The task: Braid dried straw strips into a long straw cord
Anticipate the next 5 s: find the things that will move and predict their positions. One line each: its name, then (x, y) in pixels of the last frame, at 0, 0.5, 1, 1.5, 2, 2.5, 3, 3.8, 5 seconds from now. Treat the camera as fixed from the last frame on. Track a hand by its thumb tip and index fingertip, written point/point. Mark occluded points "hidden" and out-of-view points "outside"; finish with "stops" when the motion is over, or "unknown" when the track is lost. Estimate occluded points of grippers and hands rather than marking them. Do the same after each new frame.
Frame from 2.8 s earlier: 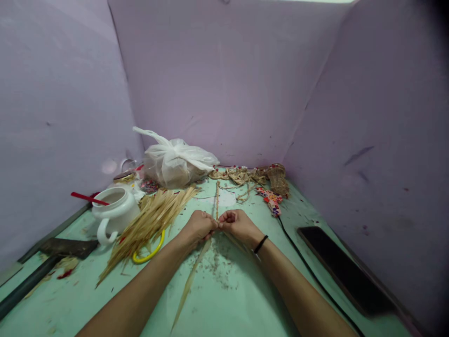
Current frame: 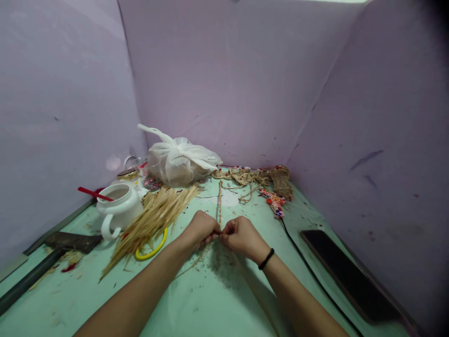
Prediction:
dried straw strip: hidden hidden hidden hidden hidden (171, 213) (195, 219) (199, 243) (237, 258)
dried straw strip: hidden hidden hidden hidden hidden hidden (188, 235) hidden (196, 208)
left hand: (218, 232)/(216, 235) (219, 230)/(218, 232) (216, 237)/(215, 241) (197, 213)/(199, 214) (171, 207)/(171, 207) (179, 202)/(174, 207) (195, 208)/(196, 209) (210, 234)/(214, 237) (223, 231)/(219, 235)
right hand: (224, 238)/(223, 244) (220, 230)/(223, 232) (223, 233)/(224, 234) (221, 232)/(223, 236) (221, 233)/(223, 236) (222, 233)/(223, 235) (222, 233)/(223, 235) (220, 232)/(223, 237) (224, 234)/(224, 231)

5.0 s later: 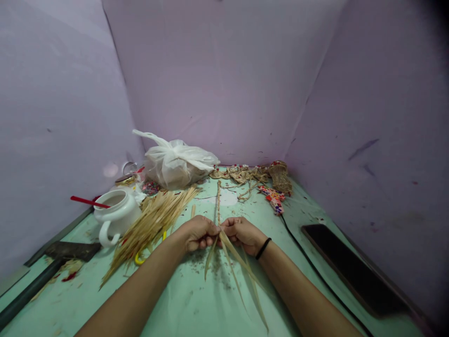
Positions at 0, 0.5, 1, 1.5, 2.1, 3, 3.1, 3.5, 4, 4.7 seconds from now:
dried straw strip: (237, 258) (240, 260) (244, 257) (246, 257) (241, 266) (213, 266) (213, 264) (200, 262) (209, 248) (246, 258)
left hand: (222, 231)/(218, 235) (220, 233)/(215, 234) (219, 231)/(214, 232) (220, 228)/(220, 233) (220, 227)/(218, 228) (211, 225)/(213, 228) (212, 223)/(211, 226) (223, 236)/(218, 236) (213, 232)/(212, 238) (214, 226)/(217, 224)

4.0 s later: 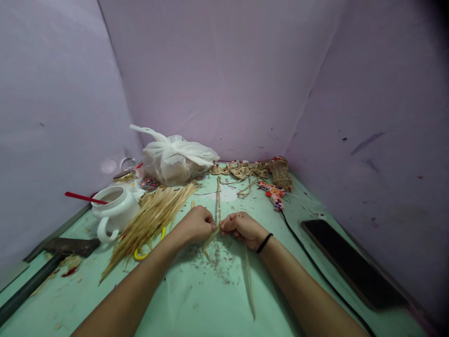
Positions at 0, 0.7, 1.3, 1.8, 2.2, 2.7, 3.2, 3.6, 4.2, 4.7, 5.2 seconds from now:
dried straw strip: (208, 243) (245, 253) (200, 235) (198, 242) (193, 252) (192, 251) (192, 252) (191, 252) hidden hidden hidden
left hand: (212, 228)/(211, 234) (213, 221)/(216, 219) (202, 219)/(205, 220) (207, 232)/(211, 234) (218, 227)/(212, 236) (216, 228)/(215, 237) (220, 234)/(216, 236) (214, 233)/(219, 236) (215, 233)/(218, 234) stops
right hand: (224, 229)/(223, 229) (221, 228)/(223, 230) (223, 231)/(223, 234) (222, 232)/(223, 235) (221, 231)/(222, 235) (221, 232)/(222, 234) (221, 232)/(221, 234) (221, 232)/(220, 233) (222, 233)/(220, 231) (227, 232)/(228, 234) (224, 243)/(224, 248)

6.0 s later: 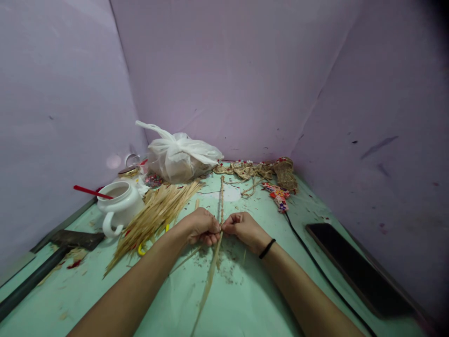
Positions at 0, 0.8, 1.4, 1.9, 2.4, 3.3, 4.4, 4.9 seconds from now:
left hand: (221, 232)/(221, 231) (223, 240)/(222, 244) (224, 235)/(226, 235) (224, 231)/(226, 234) (226, 228)/(225, 234) (222, 232)/(219, 234) (219, 235)/(217, 242) (225, 248)/(224, 250)
right hand: (223, 229)/(226, 231) (226, 233)/(225, 232) (221, 228)/(223, 229) (224, 229)/(225, 232) (225, 226)/(227, 231) (228, 239)/(227, 245) (225, 231)/(226, 234) (224, 229)/(227, 235)

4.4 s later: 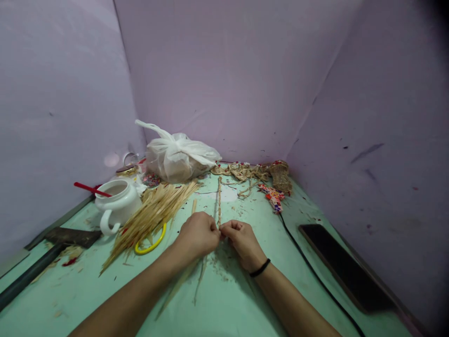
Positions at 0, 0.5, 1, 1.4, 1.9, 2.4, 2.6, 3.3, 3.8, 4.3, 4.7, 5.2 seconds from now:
dried straw strip: (194, 207) (194, 207) (194, 207) (194, 207) (194, 207) (194, 207) (194, 207) (193, 251) (217, 265) (187, 252) (194, 254) (190, 263)
left hand: (215, 234)/(213, 241) (221, 246)/(220, 249) (217, 236)/(213, 236) (218, 235)/(212, 235) (220, 233)/(214, 236) (208, 238)/(206, 244) (191, 215)/(190, 221) (199, 240)/(200, 241) (210, 251)/(210, 250) (207, 235)/(207, 239) (215, 233)/(209, 244) (211, 236)/(210, 245)
right hand: (221, 230)/(222, 233) (220, 228)/(223, 234) (220, 233)/(220, 236) (223, 243)/(221, 249) (219, 227)/(221, 232) (217, 231)/(220, 237) (217, 231)/(221, 237) stops

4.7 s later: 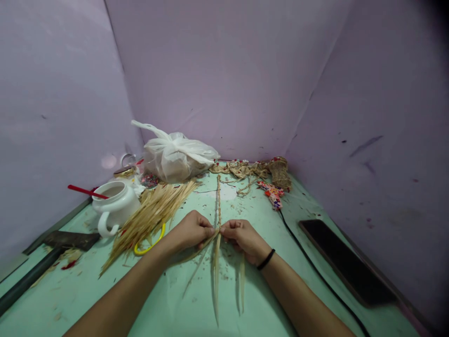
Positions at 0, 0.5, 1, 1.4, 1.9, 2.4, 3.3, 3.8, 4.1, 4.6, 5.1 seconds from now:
dried straw strip: (191, 254) (187, 263) (196, 272) (241, 271) (244, 273) (240, 267) hidden hidden hidden hidden hidden
left hand: (214, 232)/(208, 243) (211, 235)/(210, 244) (216, 231)/(215, 239) (222, 234)/(216, 235) (224, 230)/(222, 229) (221, 229)/(215, 234) (217, 233)/(215, 238) (216, 231)/(212, 234) (216, 232)/(213, 234) (212, 236)/(212, 241) (223, 256)/(225, 256)
right hand: (220, 231)/(223, 235) (219, 231)/(223, 235) (219, 231)/(222, 234) (218, 232)/(221, 233) (217, 229)/(222, 231) (219, 230)/(221, 232) (222, 233)/(224, 238) (219, 240)/(218, 246) (223, 225)/(224, 228) (217, 232)/(221, 238) (214, 231)/(218, 233)

